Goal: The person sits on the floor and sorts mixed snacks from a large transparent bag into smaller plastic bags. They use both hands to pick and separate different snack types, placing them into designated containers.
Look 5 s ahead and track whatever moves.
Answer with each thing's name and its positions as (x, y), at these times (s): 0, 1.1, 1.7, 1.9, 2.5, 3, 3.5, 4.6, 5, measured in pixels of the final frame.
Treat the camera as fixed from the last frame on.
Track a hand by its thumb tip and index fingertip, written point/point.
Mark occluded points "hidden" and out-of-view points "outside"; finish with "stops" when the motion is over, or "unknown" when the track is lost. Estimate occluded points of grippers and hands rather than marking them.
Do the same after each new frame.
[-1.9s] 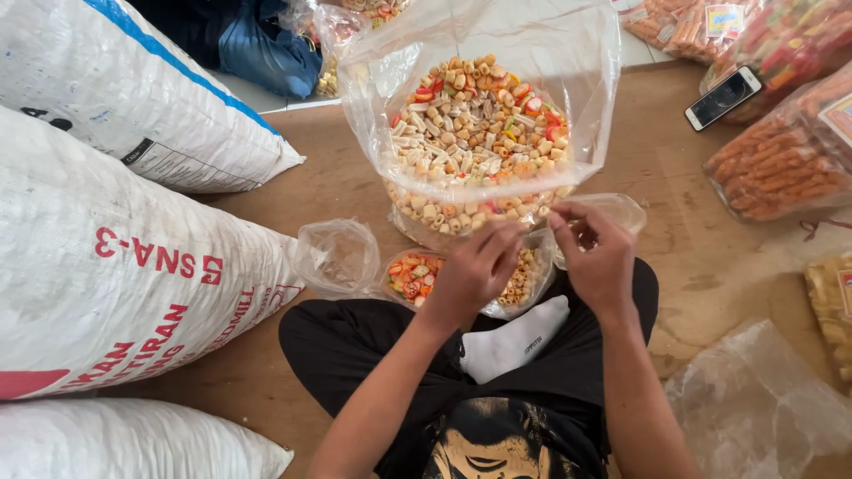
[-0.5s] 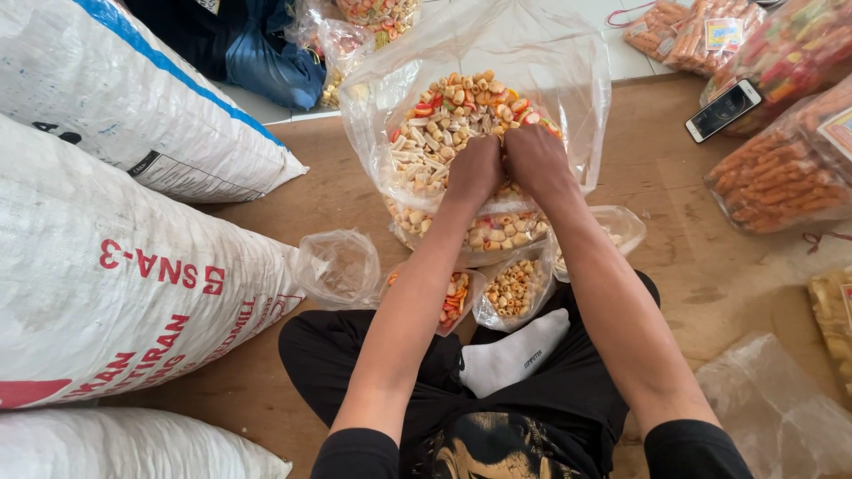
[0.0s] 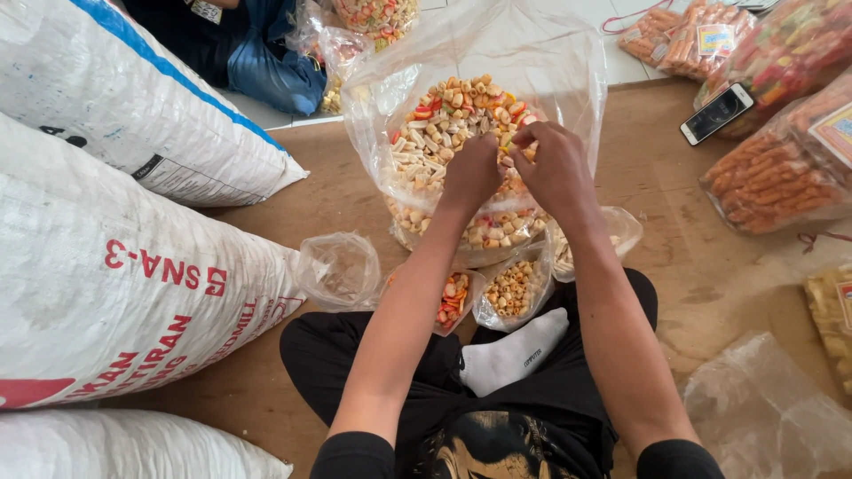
left hand: (501, 170)/(494, 157) (507, 308)/(509, 296) (506, 303)/(508, 286) (507, 308)/(517, 293) (484, 154)/(490, 149) (466, 144)/(470, 138) (465, 144)/(470, 141) (499, 303)/(503, 296) (499, 306)/(504, 294)
right hand: (513, 154)/(516, 143) (529, 289)/(526, 278) (524, 282)/(523, 275) (528, 292)/(519, 279) (507, 159)/(503, 145) (488, 140)/(489, 135) (489, 141)/(491, 136) (513, 276)/(516, 268) (514, 288)/(508, 275)

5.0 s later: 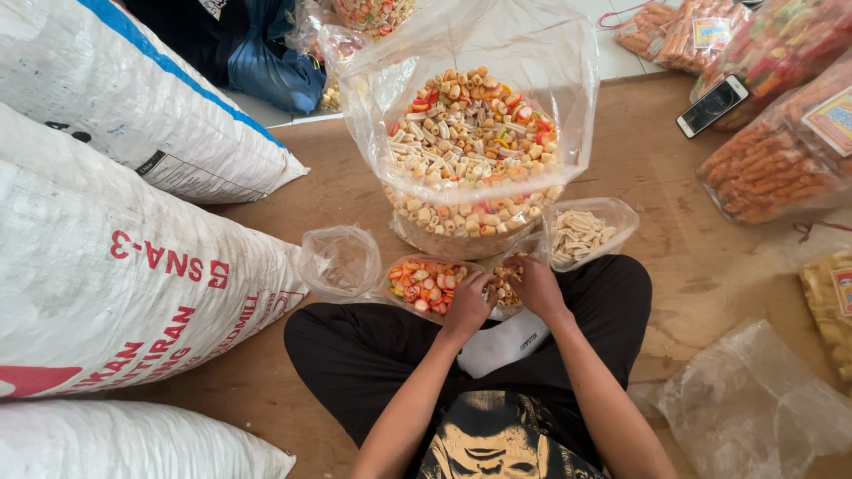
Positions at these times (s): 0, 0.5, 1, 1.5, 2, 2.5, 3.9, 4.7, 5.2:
white stick snack: hidden hidden hidden hidden hidden hidden (509, 279) (555, 235) (557, 245)
white stick snack: hidden hidden hidden hidden hidden hidden (531, 265) (597, 229) (586, 229)
left hand: (494, 293)/(499, 281) (508, 288)/(511, 278) (492, 202)/(498, 191) (462, 160)/(462, 156) (463, 151)/(463, 157) (449, 140)/(455, 130) (507, 281)/(507, 273) (568, 238)/(562, 237) (569, 247)/(566, 236)
right hand: (509, 276)/(503, 263) (516, 276)/(512, 263) (511, 212)/(511, 196) (477, 147)/(476, 138) (478, 142)/(476, 137) (485, 132)/(484, 123) (537, 266)/(539, 259) (586, 227)/(592, 222) (584, 227)/(591, 222)

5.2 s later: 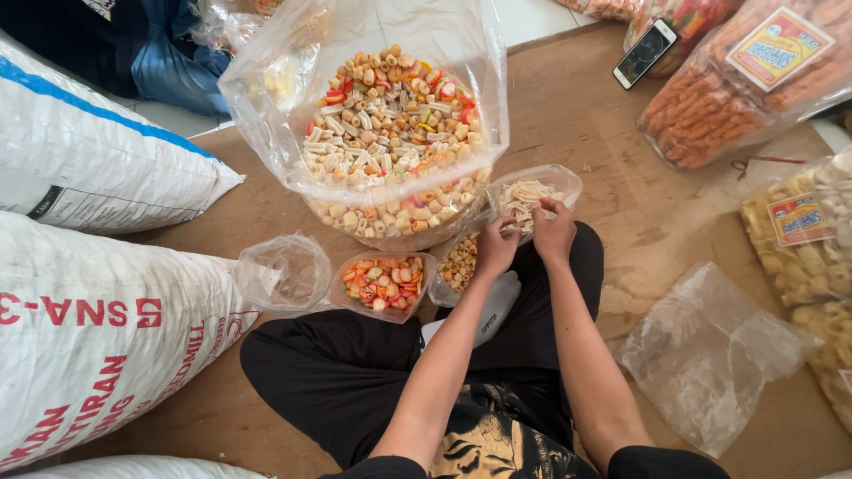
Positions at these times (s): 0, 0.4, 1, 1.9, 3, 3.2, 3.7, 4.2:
white stick snack: hidden hidden hidden hidden hidden (421, 148) (532, 244) hidden
white stick snack: hidden hidden hidden hidden (402, 143) (463, 161) (572, 224) (568, 215)
left hand: (522, 230)/(518, 218) (526, 235)/(522, 221) (531, 235)/(532, 218) (359, 155)/(365, 157) (368, 137)/(371, 129) (426, 165)/(428, 147) (534, 250)/(532, 233) (534, 217)/(529, 214)
right hand: (536, 206)/(542, 199) (534, 207)/(540, 199) (546, 196)/(548, 182) (393, 164)/(388, 164) (413, 150)/(409, 128) (465, 172)/(473, 152) (576, 229)/(585, 219) (554, 212)/(561, 200)

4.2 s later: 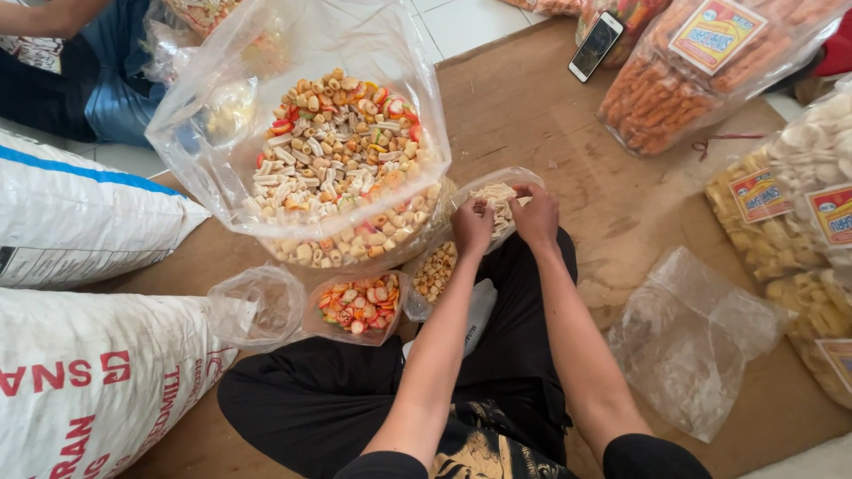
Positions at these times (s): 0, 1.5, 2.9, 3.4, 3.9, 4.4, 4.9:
white stick snack: hidden hidden hidden (424, 240) (473, 232) (507, 204) hidden
white stick snack: hidden hidden (380, 114) (448, 203) (511, 200) (536, 187) hidden
left hand: (491, 206)/(487, 204) (377, 165)/(381, 166) (382, 145)/(382, 141) (416, 236)/(420, 231) (470, 238)/(468, 235) (510, 210)/(504, 211) (504, 217)/(505, 206)
right hand: (510, 199)/(515, 187) (421, 136)/(421, 130) (387, 125)/(384, 110) (449, 208)/(447, 194) (510, 204)/(513, 195) (537, 193)/(542, 184) (531, 184)/(535, 168)

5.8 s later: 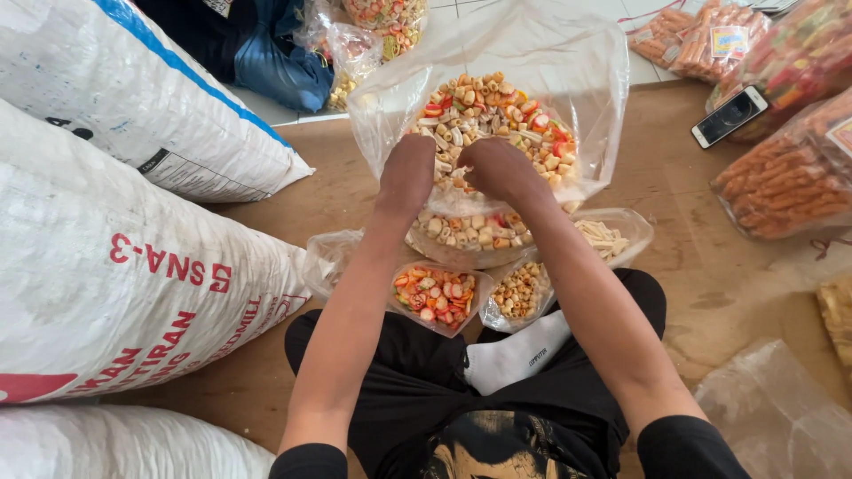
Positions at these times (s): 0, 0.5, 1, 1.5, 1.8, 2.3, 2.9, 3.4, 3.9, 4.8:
white stick snack: hidden hidden hidden (496, 183) (522, 274) (562, 284) hidden hidden hidden hidden
white stick snack: hidden hidden (464, 142) (524, 218) (544, 259) (590, 278) (628, 243) hidden hidden hidden
left hand: (423, 162)/(428, 163) (420, 160)/(423, 165) (415, 157)/(421, 158) (495, 184)/(500, 167) (523, 273)/(530, 259) (566, 289)/(575, 268) (603, 259)/(610, 234) (591, 269)/(608, 251) (496, 189)/(497, 188) (476, 209)/(480, 198)
right hand: (466, 174)/(459, 169) (456, 181)/(453, 175) (465, 157)/(465, 139) (520, 228)/(527, 209) (541, 266)/(546, 249) (588, 280)/(594, 270) (620, 245)/(635, 232) (628, 227)/(633, 211) (532, 180)/(543, 190) (522, 208)/(525, 203)

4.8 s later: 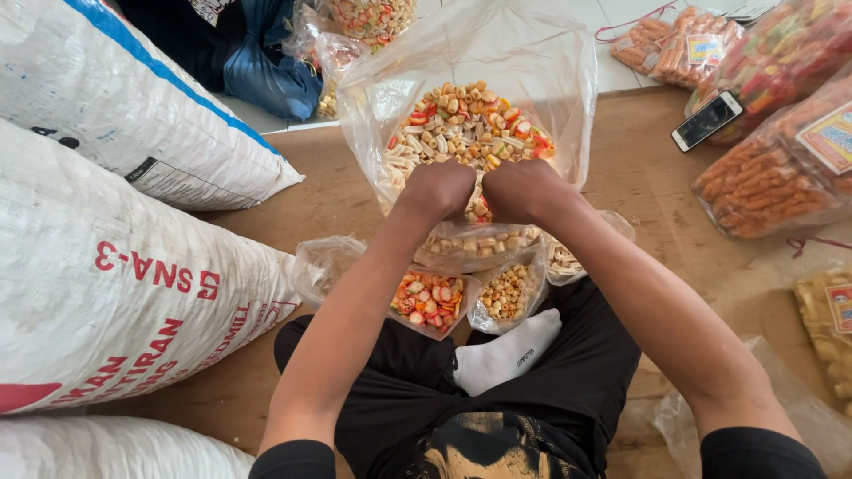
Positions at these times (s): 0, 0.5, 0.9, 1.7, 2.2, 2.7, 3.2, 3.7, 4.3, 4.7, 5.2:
yellow-green round chip: hidden hidden hidden hidden hidden hidden hidden hidden (469, 168) (445, 276) hidden
orange-rimmed round chip: hidden hidden hidden hidden hidden hidden hidden hidden (489, 172) (476, 272) (455, 304)
left hand: (456, 217)/(460, 206) (464, 199)/(463, 185) (463, 256)/(452, 242) (495, 314)/(496, 303) (507, 301)/(511, 293) (465, 221)/(472, 217) (459, 219)/(472, 221) (467, 221)/(474, 219) (465, 173)/(461, 171) (440, 275)/(438, 275) (415, 324)/(413, 321)
right hand: (499, 215)/(502, 210) (487, 190)/(495, 185) (489, 235)/(495, 220) (510, 304)/(508, 294) (525, 279)/(520, 263) (489, 210)/(488, 213) (477, 220)/(482, 205) (496, 206)/(496, 202) (493, 172)/(498, 168) (486, 270)/(479, 268) (449, 309)/(450, 307)

